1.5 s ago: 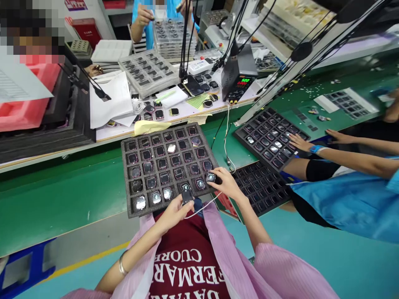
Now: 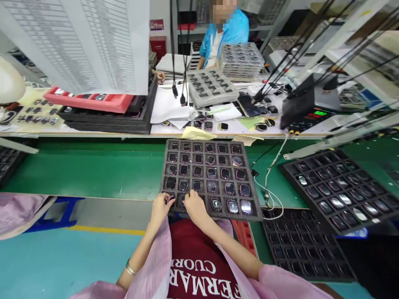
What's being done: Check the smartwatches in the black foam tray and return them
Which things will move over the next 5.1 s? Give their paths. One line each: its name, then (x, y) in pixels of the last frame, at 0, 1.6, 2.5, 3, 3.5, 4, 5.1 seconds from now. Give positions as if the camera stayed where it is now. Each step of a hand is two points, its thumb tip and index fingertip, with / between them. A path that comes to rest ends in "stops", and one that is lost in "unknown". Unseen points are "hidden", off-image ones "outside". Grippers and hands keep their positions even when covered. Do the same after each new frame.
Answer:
purple-edged smartwatch: (167, 199) (181, 194) (186, 198) (188, 200) (184, 194) stops
purple-edged smartwatch: (183, 200) (204, 191) (203, 201) (211, 199) (208, 192) stops
left hand: (174, 198)/(171, 198) (188, 196)/(186, 182) (212, 207)/(215, 194) (199, 201)/(192, 192) (192, 195)/(189, 185) (193, 195)/(189, 182) (192, 199)/(192, 183)
right hand: (186, 199)/(184, 200) (207, 188)/(198, 179) (210, 207)/(199, 192) (217, 202)/(206, 188) (212, 191)/(204, 181) (214, 191)/(205, 181) (212, 194)/(207, 177)

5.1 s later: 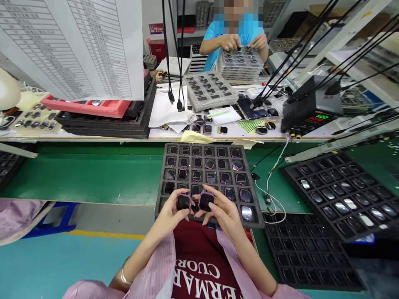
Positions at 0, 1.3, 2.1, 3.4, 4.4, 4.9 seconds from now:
purple-edged smartwatch: (183, 203) (182, 207) (182, 205) (184, 204) (181, 206) (174, 206)
purple-edged smartwatch: (206, 202) (203, 206) (203, 205) (208, 205) (207, 207) (192, 209)
left hand: (190, 208)/(189, 191) (190, 210)/(189, 199) (189, 208)/(188, 197) (185, 209)/(188, 190) (185, 204)/(186, 194) (176, 208)/(178, 195)
right hand: (210, 204)/(205, 185) (208, 209)/(200, 195) (206, 207)/(199, 192) (208, 209)/(204, 186) (205, 220)/(204, 189) (178, 217)/(175, 206)

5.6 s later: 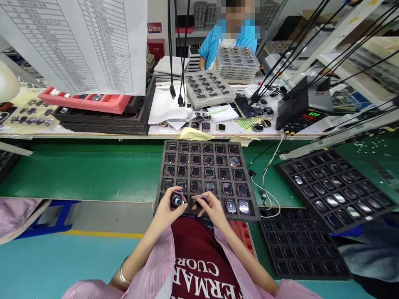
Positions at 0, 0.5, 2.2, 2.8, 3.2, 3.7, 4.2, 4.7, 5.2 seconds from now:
purple-edged smartwatch: (176, 199) (180, 201) (247, 218) (196, 192) (193, 187) (193, 188) (194, 189) (186, 189) (181, 190)
purple-edged smartwatch: (203, 202) (209, 198) (240, 211) (223, 195) (213, 193) (212, 192) (213, 194) (211, 197) (196, 197)
left hand: (186, 203)/(182, 189) (187, 201)/(183, 189) (203, 208)/(196, 196) (190, 200)/(189, 190) (192, 200)/(188, 183) (185, 199)/(189, 184) (186, 199)/(190, 185) (189, 194)/(190, 186) (186, 199)/(187, 186)
right hand: (199, 198)/(197, 197) (212, 200)/(205, 184) (222, 207)/(205, 190) (221, 197)/(209, 184) (213, 196)/(202, 182) (211, 198)/(207, 179) (210, 196)/(206, 181) (217, 194)/(207, 183) (195, 206)/(192, 190)

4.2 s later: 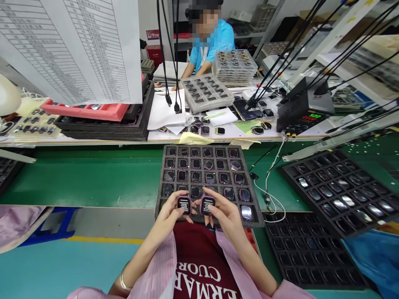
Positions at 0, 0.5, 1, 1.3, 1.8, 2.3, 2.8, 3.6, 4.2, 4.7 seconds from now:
purple-edged smartwatch: (184, 204) (174, 206) (168, 206) (166, 204) stops
purple-edged smartwatch: (208, 205) (207, 207) (194, 205) (195, 209) stops
purple-edged smartwatch: hidden hidden hidden hidden (213, 210) (212, 196) (205, 202) (210, 204) (213, 206) (214, 203)
dark smartwatch: (167, 190) (167, 190) (167, 190) (167, 190) (168, 188) (172, 192) (177, 198) (181, 204) stops
left hand: (184, 207)/(188, 192) (186, 203)/(188, 194) (184, 208)/(185, 193) (171, 210)/(170, 197) (170, 187)/(169, 188) (173, 186)/(176, 189) (184, 197)/(183, 191) (187, 206)/(188, 196) (186, 207)/(188, 196) (186, 205)/(186, 193)
right hand: (208, 204)/(204, 187) (216, 202)/(206, 189) (195, 212)/(192, 196) (204, 213)/(199, 203) (209, 208)/(209, 208) (217, 195)/(211, 184) (211, 200)/(204, 190) (216, 202)/(205, 192) (218, 202)/(207, 192) (219, 200)/(209, 190)

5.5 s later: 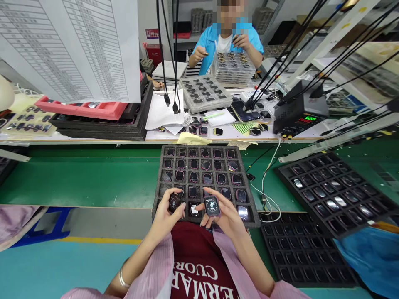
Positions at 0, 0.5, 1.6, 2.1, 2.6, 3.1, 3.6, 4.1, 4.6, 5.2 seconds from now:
left hand: (183, 204)/(180, 191) (180, 203)/(184, 190) (186, 210)/(185, 198) (184, 211)/(184, 200) (184, 210)/(184, 200) (183, 208)/(182, 200) (186, 206)/(183, 191) (182, 207)/(187, 192) (188, 210)/(188, 194) (185, 210)/(186, 200)
right hand: (218, 202)/(204, 190) (211, 203)/(202, 189) (213, 208)/(204, 194) (213, 210)/(205, 195) (213, 209)/(205, 195) (214, 209)/(206, 194) (211, 205)/(203, 189) (207, 207)/(203, 188) (208, 206)/(203, 189) (211, 209)/(202, 194)

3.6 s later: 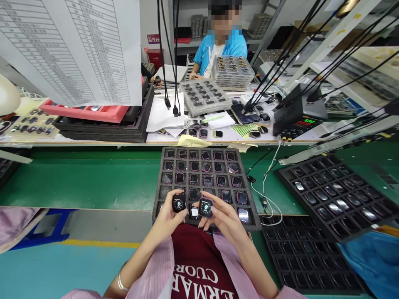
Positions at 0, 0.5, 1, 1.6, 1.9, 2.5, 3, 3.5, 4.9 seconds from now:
dark smartwatch: (179, 203) (183, 206) (182, 207) (180, 209) (181, 208) (182, 210) (178, 208) hidden (184, 205)
left hand: (186, 208)/(183, 193) (182, 209)/(187, 194) (188, 212)/(188, 196) (185, 212)/(186, 202) (188, 211)/(187, 201) (188, 213)/(186, 205) (187, 210)/(184, 202) unknown

